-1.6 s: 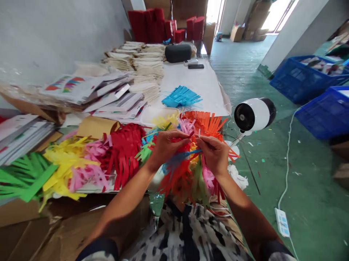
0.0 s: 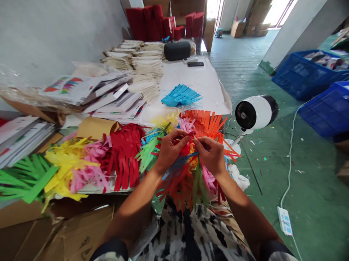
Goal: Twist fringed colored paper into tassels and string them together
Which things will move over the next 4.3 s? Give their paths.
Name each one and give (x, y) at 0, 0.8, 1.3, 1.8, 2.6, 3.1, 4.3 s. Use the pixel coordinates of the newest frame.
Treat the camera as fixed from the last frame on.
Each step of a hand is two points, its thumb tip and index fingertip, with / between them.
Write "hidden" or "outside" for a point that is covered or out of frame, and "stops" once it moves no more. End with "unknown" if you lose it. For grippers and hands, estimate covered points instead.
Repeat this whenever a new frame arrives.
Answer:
bunch of multicolored paper tassels: (192, 178) (194, 178) (203, 176) (197, 176) (195, 171) (195, 173) (192, 180)
red paper tassel: (180, 147) (178, 154) (192, 156) (182, 159) (183, 156) (176, 165) hidden
pink paper tassel: (187, 125) (187, 125) (187, 125) (185, 129) (179, 122) (192, 142) (186, 146)
white string: (196, 138) (195, 138) (219, 135) (213, 135) (212, 132) (204, 131) (200, 137)
left hand: (192, 137)/(189, 138) (194, 138)/(194, 139) (197, 162)/(194, 160) (187, 144)/(188, 145) (180, 110)/(181, 114) (199, 139)/(198, 147) (195, 140)/(196, 141)
right hand: (193, 141)/(192, 143) (195, 143)/(193, 141) (216, 134)/(214, 138) (212, 136)/(211, 143) (210, 137)/(208, 140) (203, 134)/(202, 133) (198, 138)/(197, 141)

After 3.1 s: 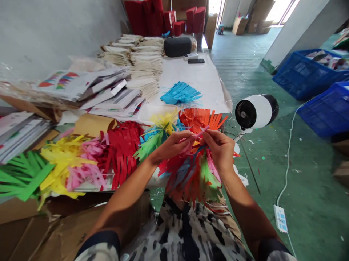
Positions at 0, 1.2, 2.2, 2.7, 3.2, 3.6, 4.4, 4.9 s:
bunch of multicolored paper tassels: (194, 173) (190, 179) stops
pink paper tassel: (191, 141) (186, 145) (186, 146) (185, 149) (181, 154) stops
white string: (204, 130) (200, 137) (196, 137) (197, 136) (195, 134) (191, 137) (189, 137) (193, 139)
left hand: (198, 139)/(197, 146) (194, 140)/(196, 140) (192, 141)/(193, 140) (196, 142)/(194, 140) (191, 140)/(188, 140) (188, 136)/(187, 138) (188, 137)/(187, 140) (190, 139)/(187, 140)
right hand: (203, 133)/(201, 133) (197, 138)/(196, 140) (197, 140)/(194, 141) (197, 138)/(195, 140) (196, 137)/(195, 139) (192, 139)/(192, 144) stops

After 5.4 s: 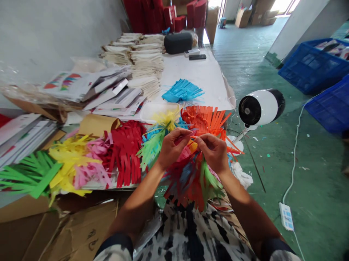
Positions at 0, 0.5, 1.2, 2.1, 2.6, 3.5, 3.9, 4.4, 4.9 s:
pink paper tassel: (184, 152) (183, 151) (183, 152) (184, 154) (186, 155) (185, 160) (186, 162) (181, 162) (173, 164)
white string: (195, 136) (193, 136) (192, 136) (197, 138) (201, 141) (200, 142) (202, 139) (205, 135) (199, 138)
left hand: (192, 137)/(192, 135) (189, 133)/(187, 133) (188, 133)/(187, 135) (193, 139)/(191, 138) (196, 148)/(199, 148) (197, 149)/(198, 147) (192, 141)/(195, 142) (191, 157)/(190, 156) (165, 130)/(164, 127)
right hand: (196, 139)/(196, 143) (194, 139)/(193, 143) (194, 141)/(192, 144) (195, 139)/(196, 145) (199, 144)/(196, 143) (197, 146)/(197, 144) (198, 146)/(194, 141) (201, 137)/(202, 138) (197, 139)/(199, 141)

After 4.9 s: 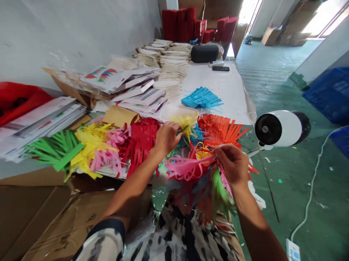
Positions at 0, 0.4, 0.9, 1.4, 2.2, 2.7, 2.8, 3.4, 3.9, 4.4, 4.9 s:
bunch of multicolored paper tassels: (201, 185) (203, 185) (204, 184) (208, 185) (205, 186) (205, 186) (205, 186) (204, 186) (204, 186) (204, 187) (201, 183)
pink paper tassel: (187, 167) (189, 168) (189, 166) (195, 168) (192, 170) (191, 172) (191, 172) (190, 173) (190, 174) (192, 176) (186, 174)
yellow paper tassel: (185, 123) (184, 123) (193, 133) (209, 146) (207, 148) (206, 149) (206, 149) (204, 152) (204, 155) (205, 156) (193, 154)
white string: (217, 147) (220, 146) (220, 146) (227, 139) (218, 141) (211, 147) (212, 147) (212, 146) (211, 146) (209, 145) (208, 145)
left hand: (181, 133)/(181, 129) (189, 139)/(191, 141) (197, 121)/(196, 120) (216, 147)/(216, 147) (213, 143)/(207, 143) (213, 143)/(206, 142) (213, 144)/(207, 143) (212, 144)/(208, 145) (213, 145)/(211, 136) (209, 142)/(210, 139) (182, 138)/(183, 133)
right hand: (215, 148)/(216, 151) (218, 148)/(219, 150) (219, 146)/(220, 148) (223, 144)/(223, 142) (215, 146)/(216, 144) (211, 149)/(220, 132) (211, 149)/(219, 132) (209, 153)/(211, 149) stops

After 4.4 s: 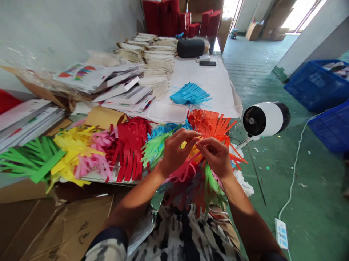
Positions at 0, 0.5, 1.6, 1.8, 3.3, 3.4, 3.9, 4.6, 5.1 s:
pink paper tassel: (183, 172) (177, 171) (183, 172) (183, 172) (183, 173) (183, 173) (182, 174) (178, 180) (178, 179)
yellow paper tassel: (194, 151) (182, 150) (196, 153) (195, 153) (196, 154) (196, 154) (195, 155) (184, 163) (185, 159)
light green paper tassel: (155, 148) (155, 148) (193, 144) (193, 144) (192, 144) (192, 144) (191, 145) (183, 153) (183, 150)
left hand: (197, 137)/(198, 134) (173, 135)/(173, 131) (198, 145)/(196, 144) (198, 145)/(195, 144) (198, 146)/(195, 145) (197, 147)/(196, 145) (197, 147)/(194, 146) (191, 142)/(188, 144) (189, 138)/(186, 140)

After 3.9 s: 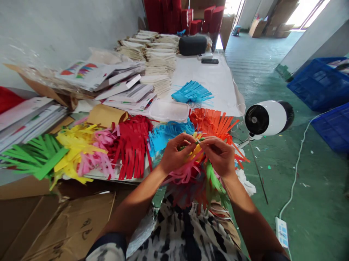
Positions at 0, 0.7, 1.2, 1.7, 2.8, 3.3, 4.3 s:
bunch of multicolored paper tassels: (196, 178) (194, 178) (193, 178) (194, 178) (195, 177) (206, 183) (205, 181)
yellow paper tassel: (197, 153) (185, 162) (187, 157) (191, 155) (191, 152) hidden hidden
light green paper tassel: (193, 144) (185, 151) (185, 148) (191, 146) (188, 147) (197, 172) (195, 192)
white string: (199, 141) (196, 141) (198, 133) (199, 134) (196, 133) (194, 129) (195, 112)
left hand: (199, 145)/(195, 145) (193, 140)/(190, 143) (191, 136)/(188, 138) (197, 144)/(194, 141) (196, 140)/(195, 133) (210, 157)/(195, 155) (202, 163)/(200, 157)
right hand: (201, 145)/(201, 145) (198, 145)/(198, 146) (196, 145)/(197, 149) (197, 143)/(198, 148) (197, 141)/(197, 143) (197, 144)/(197, 147) (192, 131)/(194, 131)

